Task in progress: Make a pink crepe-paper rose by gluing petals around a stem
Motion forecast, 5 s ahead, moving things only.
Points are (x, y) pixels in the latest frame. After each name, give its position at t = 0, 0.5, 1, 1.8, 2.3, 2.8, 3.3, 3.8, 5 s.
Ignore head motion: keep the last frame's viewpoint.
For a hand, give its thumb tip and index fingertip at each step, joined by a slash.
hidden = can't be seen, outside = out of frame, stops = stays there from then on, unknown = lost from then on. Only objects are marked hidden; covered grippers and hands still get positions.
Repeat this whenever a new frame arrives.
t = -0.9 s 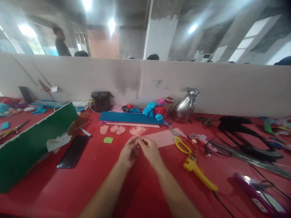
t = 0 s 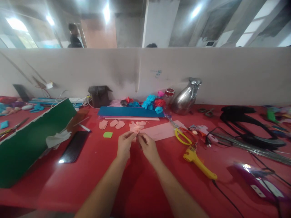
pink crepe-paper rose on stem: (136, 128) (137, 129) (136, 129) (136, 130) (137, 131) (139, 129) (140, 127) (138, 129) (147, 125)
left hand: (137, 133)/(137, 134) (137, 132)/(136, 133) (138, 133)/(135, 132) (139, 134)/(138, 133) (139, 136)/(139, 136) (142, 138)/(141, 135) (137, 133)/(138, 134) (139, 134)/(140, 134) (121, 128)/(125, 125)
right hand: (139, 137)/(137, 138) (139, 137)/(136, 139) (138, 138)/(136, 140) (138, 139)/(136, 140) (139, 139)/(136, 140) (141, 139)/(137, 138) (141, 136)/(138, 136) (138, 138)/(136, 138) (146, 134)/(145, 137)

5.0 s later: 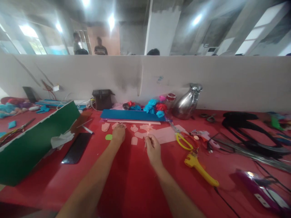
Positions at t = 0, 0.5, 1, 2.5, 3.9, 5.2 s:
pink crepe-paper rose on stem: (148, 128) (147, 128) (145, 128) (151, 127) (154, 126) (157, 124)
stack of pink paper petals: (105, 127) (105, 127) (105, 127) (105, 127) (124, 150) (124, 160)
stack of pink paper petals: (115, 126) (115, 126) (114, 126) (153, 167) (149, 164) (149, 164)
stack of pink paper petals: (123, 126) (123, 129) (122, 130) (122, 130) (122, 130) (138, 165)
left hand: (122, 131)/(126, 128) (121, 135)/(127, 132) (116, 130)/(119, 128) (141, 160)/(146, 157) (126, 159)/(128, 148) (135, 172)/(140, 169)
right hand: (147, 137)/(146, 141) (147, 137)/(145, 141) (145, 138)/(144, 142) (150, 135)/(150, 139) (152, 134)/(151, 137) (155, 133)/(154, 136)

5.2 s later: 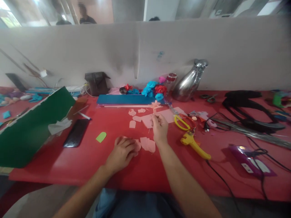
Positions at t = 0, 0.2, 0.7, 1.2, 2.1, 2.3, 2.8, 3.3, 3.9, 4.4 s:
pink crepe-paper rose on stem: (156, 106) (155, 107) (158, 105) (147, 111) (122, 104) (122, 104) (130, 105) (136, 109) (137, 111) (142, 114)
stack of pink paper petals: (148, 144) (148, 144) (153, 149) (149, 148) stops
stack of pink paper petals: (132, 112) (132, 112) (132, 112) (132, 112) (131, 110) (132, 106) (167, 150) (166, 152) (167, 151) (164, 150)
left hand: (134, 151)/(139, 149) (133, 152)/(137, 146) (153, 160)/(156, 146) (142, 124)/(144, 122) (124, 113)/(125, 112) (124, 113)/(125, 112) (131, 116)/(132, 115) (134, 119)/(136, 117) (135, 121)/(137, 119) (138, 122)/(140, 120)
right hand: (154, 116)/(152, 119) (153, 116)/(152, 119) (156, 115)/(154, 118) (144, 118)/(142, 119) (132, 113)/(132, 114) (135, 107)/(134, 108) (171, 151)/(165, 146) (170, 158)/(167, 148) (172, 152)/(172, 147) (148, 125)/(146, 127)

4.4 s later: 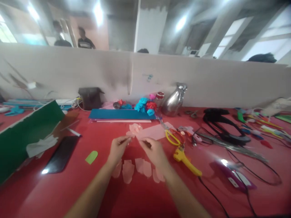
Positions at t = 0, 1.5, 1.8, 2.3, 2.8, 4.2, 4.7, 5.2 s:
pink crepe-paper rose on stem: (135, 130) (135, 135) (135, 138) (135, 139) (137, 140) (135, 141) (131, 134) (135, 139)
left hand: (131, 138)/(133, 136) (133, 139)/(134, 136) (134, 141)/(136, 137) (132, 140)/(134, 137) (128, 140)/(134, 143) (127, 141)/(133, 144) (131, 138)/(132, 135) (134, 141)/(136, 138)
right hand: (141, 141)/(139, 143) (136, 138)/(135, 140) (136, 139)/(136, 143) (134, 142)/(133, 143) (144, 134)/(140, 136) (140, 143)/(135, 146) (136, 141)/(133, 138) (136, 141)/(131, 139)

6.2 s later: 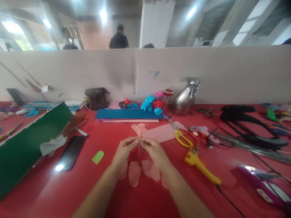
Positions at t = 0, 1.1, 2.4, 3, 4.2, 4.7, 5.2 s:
yellow glue gun: (199, 164) (199, 164) hidden (182, 155) (165, 151) (168, 151) (196, 160)
pink crepe-paper rose on stem: (140, 130) (142, 138) (138, 130) (141, 131) (143, 135) (143, 135) (141, 133)
left hand: (139, 141)/(141, 139) (136, 142)/(137, 141) (135, 139)/(135, 136) (140, 143)/(139, 139) (141, 144)/(141, 141) (141, 144)/(141, 142) (139, 143)/(138, 140)

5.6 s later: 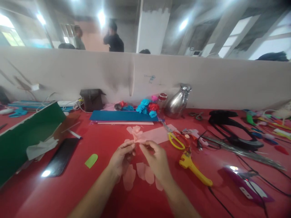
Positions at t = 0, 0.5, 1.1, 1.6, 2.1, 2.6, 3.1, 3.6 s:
pink crepe-paper rose on stem: (137, 134) (139, 137) (141, 139) (142, 141) (134, 138) (140, 142) (136, 144) (134, 140)
left hand: (135, 145)/(134, 142) (137, 147)/(136, 142) (138, 148)/(138, 144) (140, 150)/(139, 145) (136, 147)/(133, 145) (137, 147)/(136, 143) (137, 148)/(138, 145) (131, 143)/(130, 133)
right hand: (144, 145)/(142, 146) (140, 142)/(140, 142) (142, 144)/(141, 144) (142, 145)/(142, 144) (143, 147)/(143, 143) (139, 147)/(136, 143) (138, 148)/(136, 145) (138, 147)/(136, 147)

